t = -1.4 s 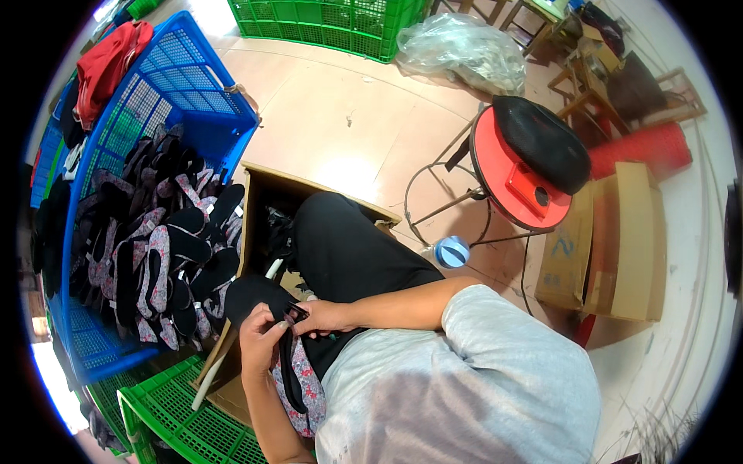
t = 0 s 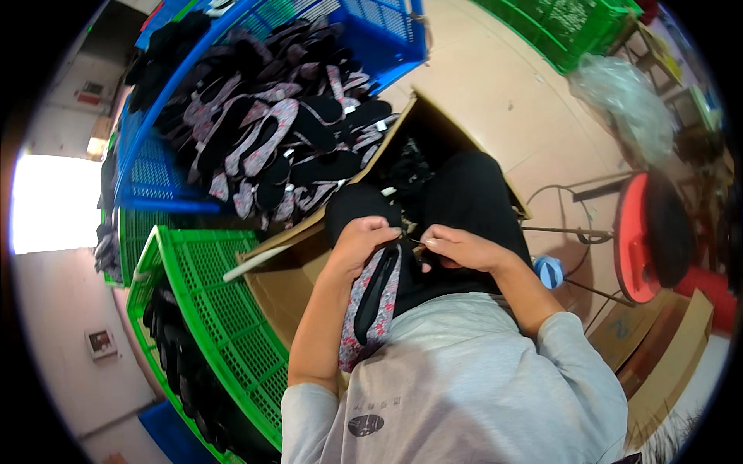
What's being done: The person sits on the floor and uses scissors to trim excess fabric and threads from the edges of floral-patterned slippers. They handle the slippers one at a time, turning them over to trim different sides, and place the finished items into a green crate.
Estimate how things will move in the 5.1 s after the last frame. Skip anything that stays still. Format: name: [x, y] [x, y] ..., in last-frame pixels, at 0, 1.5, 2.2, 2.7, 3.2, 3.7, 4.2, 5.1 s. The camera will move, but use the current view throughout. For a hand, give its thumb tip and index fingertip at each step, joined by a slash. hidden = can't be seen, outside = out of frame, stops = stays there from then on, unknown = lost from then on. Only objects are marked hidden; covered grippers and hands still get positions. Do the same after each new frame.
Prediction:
scissors: [418, 246] [412, 247] [407, 247] [407, 246] [414, 230] [411, 250] [400, 270] [393, 268]
left hand: [398, 230]/[390, 238] [405, 229]/[397, 236] [406, 230]/[398, 237] [406, 230]/[400, 236] [389, 210]/[398, 209] [391, 255]/[390, 244] [379, 269]/[372, 272] [363, 269]/[358, 270]
right hand: [427, 242]/[422, 248] [415, 240]/[411, 253] [409, 239]/[410, 251] [408, 239]/[412, 253] [421, 223]/[417, 235] [419, 243]/[413, 254] [410, 268]/[401, 273] [398, 261]/[393, 274]

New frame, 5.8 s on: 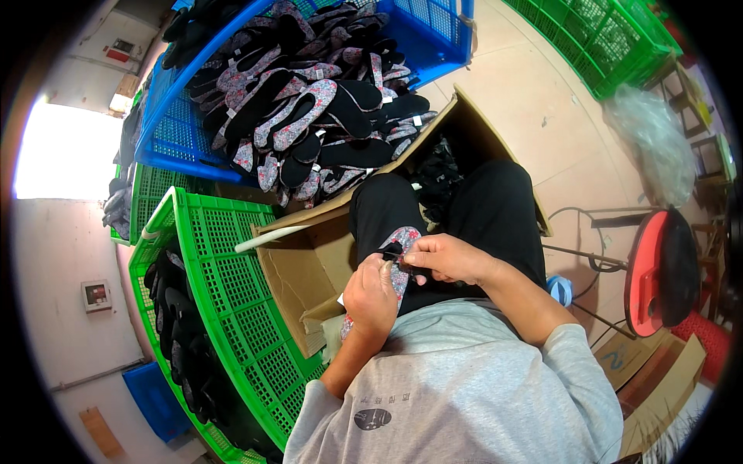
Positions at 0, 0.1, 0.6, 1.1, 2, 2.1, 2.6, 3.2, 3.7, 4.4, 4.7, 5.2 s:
scissors: [406, 264] [406, 265] [405, 264] [430, 289] [459, 251] [461, 249] [439, 238] [436, 233] [430, 230] [413, 254] stops
left hand: [385, 263]/[382, 261] [387, 264]/[383, 261] [387, 265]/[383, 262] [383, 240]/[380, 241] [374, 221]/[376, 203] [387, 261]/[385, 231] [393, 257]/[385, 227] [395, 244]/[396, 234] [387, 243]/[388, 235] stops
right hand: [408, 256]/[409, 268] [407, 256]/[408, 268] [407, 256]/[409, 267] [437, 288]/[422, 285] [448, 260]/[441, 257] [446, 257]/[444, 253] [417, 252]/[418, 239] [412, 244]/[409, 237] [406, 241]/[409, 240] [409, 261]/[411, 245] stops

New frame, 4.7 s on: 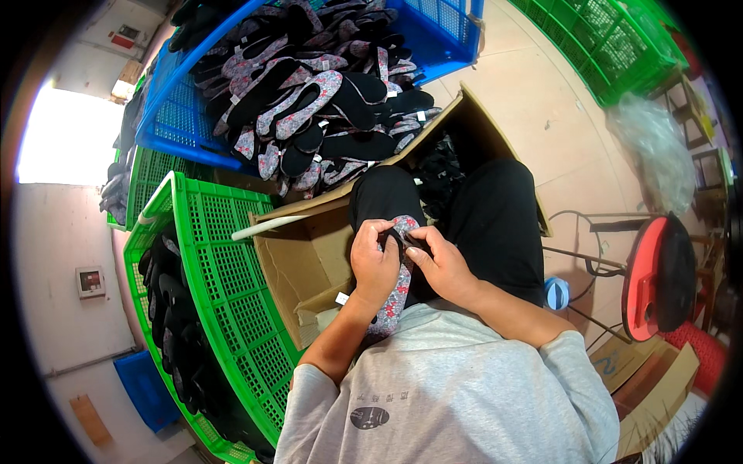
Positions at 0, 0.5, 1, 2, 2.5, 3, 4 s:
floral and black slipper: [398, 281] [400, 281] [403, 279] [398, 282] [402, 260] [410, 266] [403, 285]
scissors: [416, 244] [414, 243] [415, 243] [493, 184] [433, 244] [432, 226] [442, 228]
left hand: [390, 237]/[389, 228] [390, 236]/[391, 229] [394, 237]/[393, 230] [399, 246]/[387, 235] [406, 253]/[392, 235] [405, 252]/[397, 224] [414, 250]/[410, 241]
right hand: [410, 251]/[413, 238] [411, 249]/[412, 240] [420, 240]/[416, 234] [474, 183]/[471, 176] [414, 251]/[424, 217] [431, 242]/[428, 222] [448, 243]/[430, 236]

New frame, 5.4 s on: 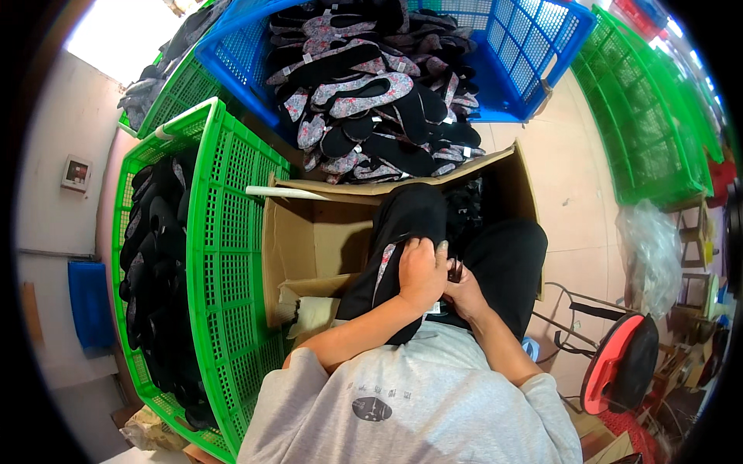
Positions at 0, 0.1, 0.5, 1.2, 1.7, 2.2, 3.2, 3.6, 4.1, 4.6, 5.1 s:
floral and black slipper: [388, 278] [388, 279] [407, 276] [406, 283] [403, 284] [401, 285] [384, 239] [386, 239] [403, 245] stops
scissors: [454, 271] [456, 274] [448, 275] [442, 279] [443, 282] [445, 284] [462, 265] [455, 268] [466, 280] [464, 283] [488, 267]
left hand: [446, 246]/[431, 254] [450, 251]/[434, 255] [414, 247]/[413, 230] [393, 255]/[394, 249] [378, 256]/[377, 253] [371, 256]/[365, 250] [359, 227]/[355, 226] [361, 234]/[354, 232] [414, 271]/[411, 261] [436, 269]/[432, 267] [434, 267]/[432, 259]
right hand: [435, 279]/[440, 272] [434, 280]/[441, 274] [426, 280]/[440, 281] [426, 284]/[430, 281] [429, 285]/[435, 287] [434, 286]/[444, 289] [453, 257]/[443, 259] [444, 267]/[439, 264] [445, 282]/[450, 273] [441, 285]/[449, 279] [480, 262]/[467, 262]

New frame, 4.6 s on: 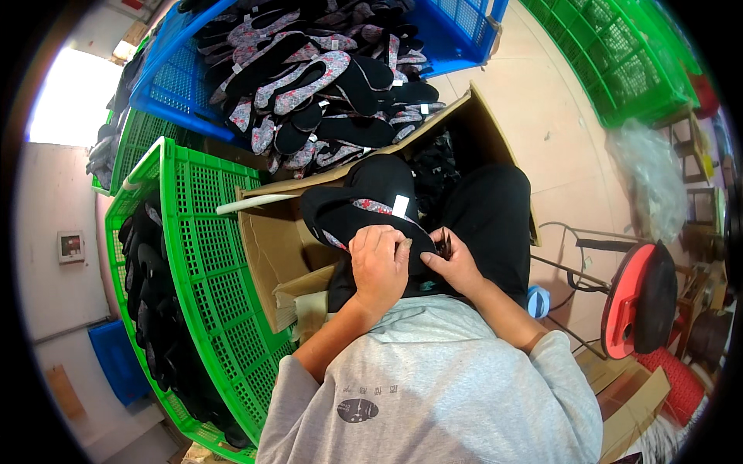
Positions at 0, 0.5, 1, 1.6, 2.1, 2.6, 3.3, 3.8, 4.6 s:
floral and black slipper: [367, 220] [368, 220] [368, 220] [367, 221] [365, 221] [366, 221] [367, 218] [368, 211] [396, 223]
scissors: [445, 247] [466, 225] [437, 247] [437, 245] hidden hidden [451, 233] [442, 235] [444, 224]
left hand: [407, 241]/[401, 240] [405, 239]/[401, 231] [404, 238]/[401, 238] [408, 241]/[406, 243] [410, 244]/[408, 245] [410, 245]/[409, 244] [411, 244]/[409, 243] [438, 165]/[440, 158] [385, 226]/[401, 206]
right hand: [420, 255]/[428, 247] [454, 222]/[442, 225] [445, 242]/[439, 249] [440, 239]/[438, 243] unknown

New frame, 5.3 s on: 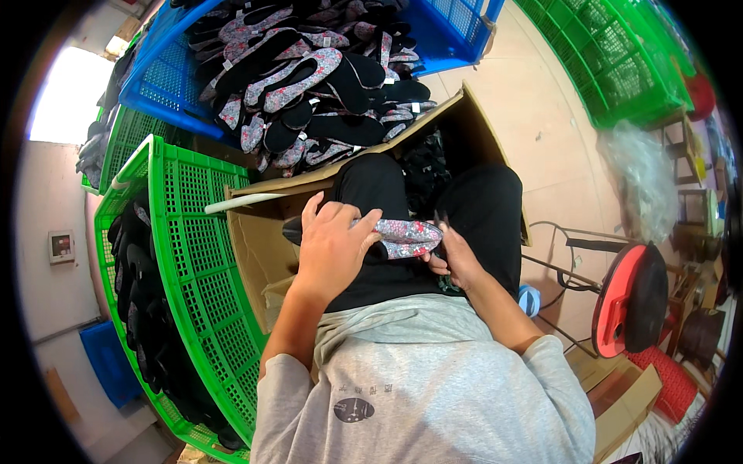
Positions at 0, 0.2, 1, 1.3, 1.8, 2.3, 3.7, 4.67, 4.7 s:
floral and black slipper: [381, 237] [378, 244] [390, 250] [397, 254] [398, 256] [399, 255] [380, 227] [422, 235] [418, 238]
scissors: [442, 223] [445, 237] [450, 242] [451, 236] [424, 242] [424, 241] [443, 234] [466, 236] [461, 239]
left hand: [379, 235]/[378, 215] [384, 250]/[383, 226] [403, 238]/[399, 235] [407, 236]/[403, 236] [409, 225]/[407, 224] [409, 224]/[407, 224] [362, 217]/[362, 213] [410, 225]/[419, 230] [405, 228]/[413, 233]
right hand: [436, 228]/[422, 231] [433, 243]/[422, 233] [435, 253]/[427, 238] [455, 238]/[442, 225] [432, 252]/[421, 235] [432, 251]/[421, 234] [430, 247]/[425, 236] [437, 268]/[452, 254] [431, 272]/[445, 257]

